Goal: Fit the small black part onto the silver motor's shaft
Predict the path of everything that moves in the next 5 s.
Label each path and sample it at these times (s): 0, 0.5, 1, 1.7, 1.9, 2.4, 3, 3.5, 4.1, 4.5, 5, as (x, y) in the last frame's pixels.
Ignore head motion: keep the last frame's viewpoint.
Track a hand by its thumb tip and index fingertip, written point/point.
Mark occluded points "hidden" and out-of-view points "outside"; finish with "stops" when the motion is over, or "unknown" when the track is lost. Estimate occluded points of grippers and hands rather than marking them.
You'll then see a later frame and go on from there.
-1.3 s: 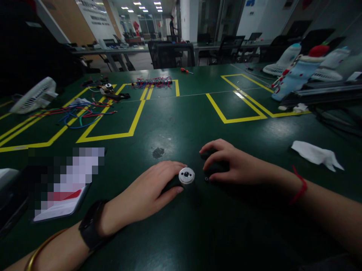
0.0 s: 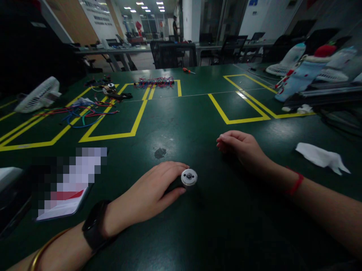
small black ring-shaped part: (189, 175) (189, 175) (189, 175) (189, 174) (190, 167) (208, 181) (210, 181) (210, 181) (210, 181) (199, 168) (188, 175)
right hand: (220, 136)/(218, 142) (221, 135)/(218, 140) (217, 140)/(216, 145) (192, 180)/(189, 175) (197, 169)/(194, 167) (213, 185)/(209, 183) (219, 144)/(219, 144) (219, 142)/(220, 143) (220, 171)/(211, 171) (204, 172)/(200, 168) (193, 180)/(189, 174)

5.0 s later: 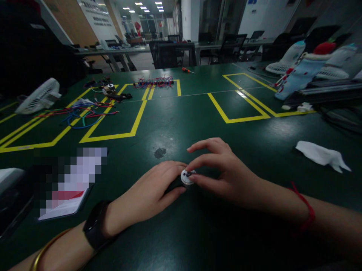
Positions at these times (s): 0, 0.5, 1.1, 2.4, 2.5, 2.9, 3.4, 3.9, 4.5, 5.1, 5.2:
small black ring-shaped part: (188, 174) (189, 175) (189, 175) (188, 174) (188, 173) (209, 179) (211, 181) (211, 181) (211, 181) (187, 174) (189, 175)
right hand: (193, 179)/(188, 173) (212, 167)/(203, 166) (218, 145)/(216, 143) (192, 180)/(187, 175) (192, 175)/(188, 174) (215, 182)/(210, 182) (213, 165)/(210, 164) (217, 140)/(216, 145) (218, 190)/(210, 180) (191, 181)/(186, 175) (193, 181)/(187, 174)

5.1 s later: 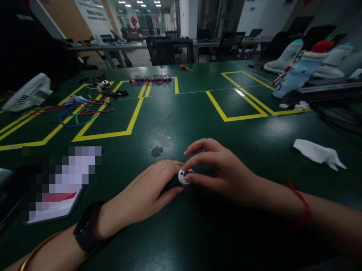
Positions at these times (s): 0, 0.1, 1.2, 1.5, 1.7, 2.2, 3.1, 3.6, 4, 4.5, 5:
small black ring-shaped part: (185, 173) (186, 174) (186, 173) (186, 173) (187, 170) (203, 168) (208, 179) (208, 179) (208, 179) (205, 179) (186, 174)
left hand: (179, 189)/(187, 176) (179, 189)/(187, 175) (179, 188)/(189, 170) (179, 189)/(188, 173) (179, 189)/(187, 175) (180, 188)/(190, 172) (180, 188)/(191, 169) (179, 188)/(190, 171) (180, 187)/(190, 170) (179, 188)/(190, 172) (180, 189)/(188, 176)
right hand: (188, 180)/(184, 174) (190, 180)/(184, 173) (215, 136)/(213, 145) (201, 161)/(196, 162) (193, 176)/(188, 168) (207, 170)/(205, 169) (217, 141)/(217, 145) (218, 135)/(215, 139) (214, 167)/(209, 167) (208, 183)/(205, 178) (189, 179)/(184, 172)

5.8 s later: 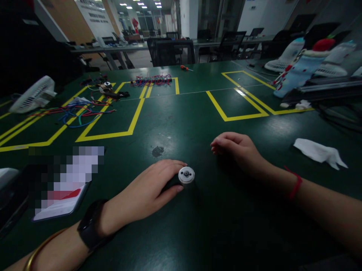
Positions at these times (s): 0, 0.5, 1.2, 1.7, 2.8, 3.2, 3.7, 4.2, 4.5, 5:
small black ring-shaped part: (187, 173) (187, 173) (186, 172) (206, 171) (206, 179) (206, 179) (203, 176) (187, 170) stops
right hand: (216, 139)/(213, 146) (220, 130)/(216, 139) (190, 177)/(188, 173) (209, 175)/(206, 172) (226, 124)/(221, 136) (221, 134)/(214, 138) (207, 180)/(205, 177) (192, 174)/(189, 170) (193, 176)/(187, 173) (202, 178)/(189, 171)

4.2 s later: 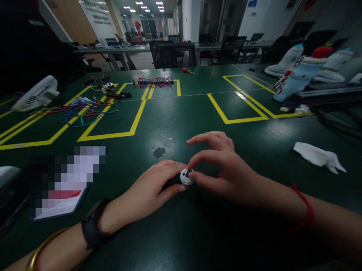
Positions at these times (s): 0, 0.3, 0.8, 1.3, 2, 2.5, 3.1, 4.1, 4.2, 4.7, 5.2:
small black ring-shaped part: (188, 172) (188, 175) (189, 174) (188, 175) (188, 175) (188, 175) (202, 165) (207, 181) stops
right hand: (194, 175)/(191, 172) (195, 177)/(189, 174) (203, 180)/(191, 172) (220, 139)/(218, 139) (222, 135)/(220, 134) (200, 169)/(195, 164) (205, 167)/(203, 166) (215, 145)/(214, 149) (219, 138)/(217, 144) (219, 135)/(215, 145) (214, 173)/(208, 168)

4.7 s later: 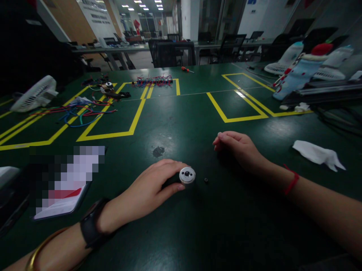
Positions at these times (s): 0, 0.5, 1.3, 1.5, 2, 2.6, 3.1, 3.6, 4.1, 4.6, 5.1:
small black ring-shaped part: (206, 180) (206, 180) (187, 170) (187, 171) (187, 170) (188, 173) (187, 173) (187, 173) (187, 173) (186, 173) (206, 177)
right hand: (218, 134)/(215, 144) (213, 172)/(207, 167) (193, 172)/(190, 168) (194, 174)/(187, 170) (191, 171)/(187, 170) (195, 174)/(188, 169) (204, 170)/(194, 170) (220, 132)/(218, 138) (211, 142)/(210, 148) (191, 178)/(186, 172) (211, 180)/(207, 178)

